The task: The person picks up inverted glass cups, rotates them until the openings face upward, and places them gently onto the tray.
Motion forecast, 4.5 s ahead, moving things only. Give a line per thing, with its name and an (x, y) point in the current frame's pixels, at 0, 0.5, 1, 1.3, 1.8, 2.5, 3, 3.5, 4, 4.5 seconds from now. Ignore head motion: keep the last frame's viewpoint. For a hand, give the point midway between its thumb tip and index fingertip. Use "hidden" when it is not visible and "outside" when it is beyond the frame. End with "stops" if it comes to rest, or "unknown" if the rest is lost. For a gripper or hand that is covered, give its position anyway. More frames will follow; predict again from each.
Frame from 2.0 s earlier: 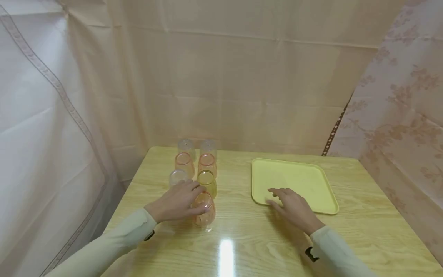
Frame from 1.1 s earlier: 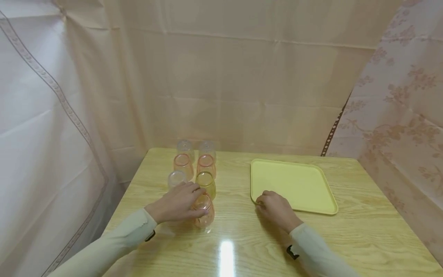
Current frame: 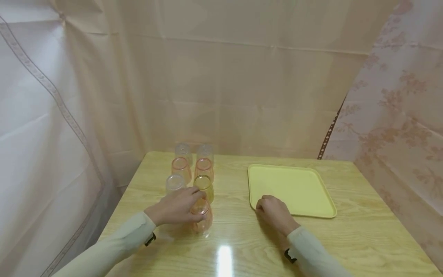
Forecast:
pink translucent glass cup: (202, 215) (206, 215) (213, 206) (214, 203) (218, 200) (223, 195) (226, 198) (229, 198) (231, 197) (239, 193)
left hand: (206, 206) (206, 208) (208, 198) (210, 194) (212, 193) (214, 191) (216, 195) (219, 197) (220, 196) (225, 196)
right hand: (258, 211) (259, 211) (258, 212) (259, 212) (260, 214) (255, 208) (247, 202) (245, 201) (245, 199) (252, 195)

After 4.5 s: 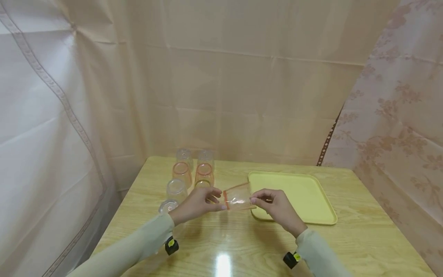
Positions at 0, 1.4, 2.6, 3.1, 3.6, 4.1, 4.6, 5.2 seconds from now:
pink translucent glass cup: (238, 197) (269, 189) (277, 186) (280, 185) (285, 183) (290, 182) (300, 181) (309, 178)
left hand: (225, 200) (240, 214) (244, 212) (249, 211) stops
right hand: (251, 199) (277, 195) (284, 192) (288, 190) (293, 188) (299, 186) (308, 184) (315, 181)

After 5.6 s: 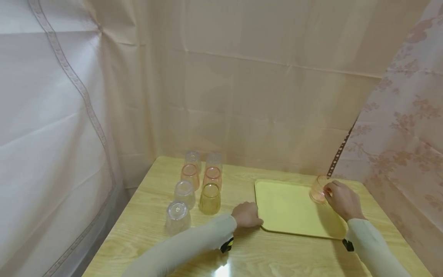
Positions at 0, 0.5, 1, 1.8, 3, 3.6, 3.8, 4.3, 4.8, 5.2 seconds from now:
right hand: (325, 193) (325, 191) (325, 189) (321, 190) (288, 208) (276, 219) (273, 223) (268, 231) stops

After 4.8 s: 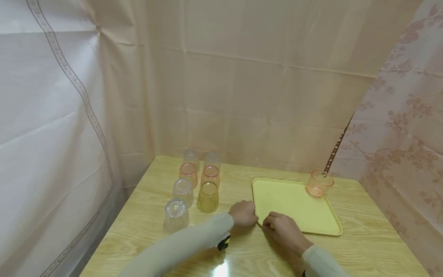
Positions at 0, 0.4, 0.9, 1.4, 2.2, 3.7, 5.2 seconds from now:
clear glass cup: (176, 215) (176, 215) (176, 215) (176, 215) (176, 215) (182, 222) (204, 224)
left hand: (253, 218) (251, 217) (234, 205) (217, 207) (193, 209) (181, 213) (197, 212)

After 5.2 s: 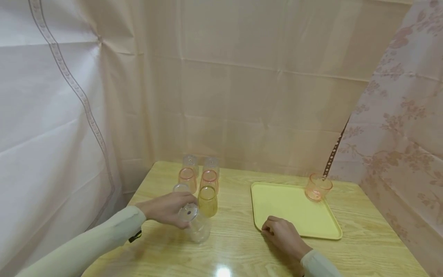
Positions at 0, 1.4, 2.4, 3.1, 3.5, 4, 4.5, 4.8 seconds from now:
clear glass cup: (195, 222) (216, 215) (229, 213) (237, 215) (242, 216) (250, 214) (259, 210) (264, 208)
left hand: (195, 215) (214, 212) (227, 212) (235, 215) (239, 217) (242, 216) (242, 216) (239, 223)
right hand: (263, 232) (263, 233) (263, 232) (260, 219) (259, 221) (264, 214) (270, 210) (275, 208)

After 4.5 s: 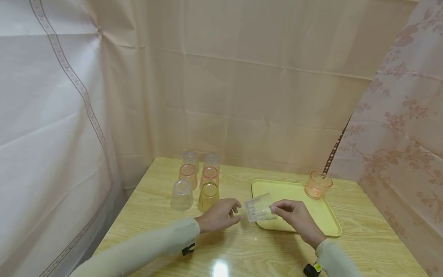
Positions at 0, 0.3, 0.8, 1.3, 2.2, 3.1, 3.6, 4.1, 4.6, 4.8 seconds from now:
clear glass cup: (260, 208) (265, 205) (271, 203) (277, 200) (288, 197) (302, 198) (311, 201) (317, 202) (322, 202) (322, 202)
left hand: (243, 213) (240, 220) (241, 221) (245, 220) (253, 220) stops
right hand: (271, 207) (276, 205) (281, 204) (286, 202) (295, 200) (308, 200) (318, 201) (322, 203) (325, 205) (326, 206)

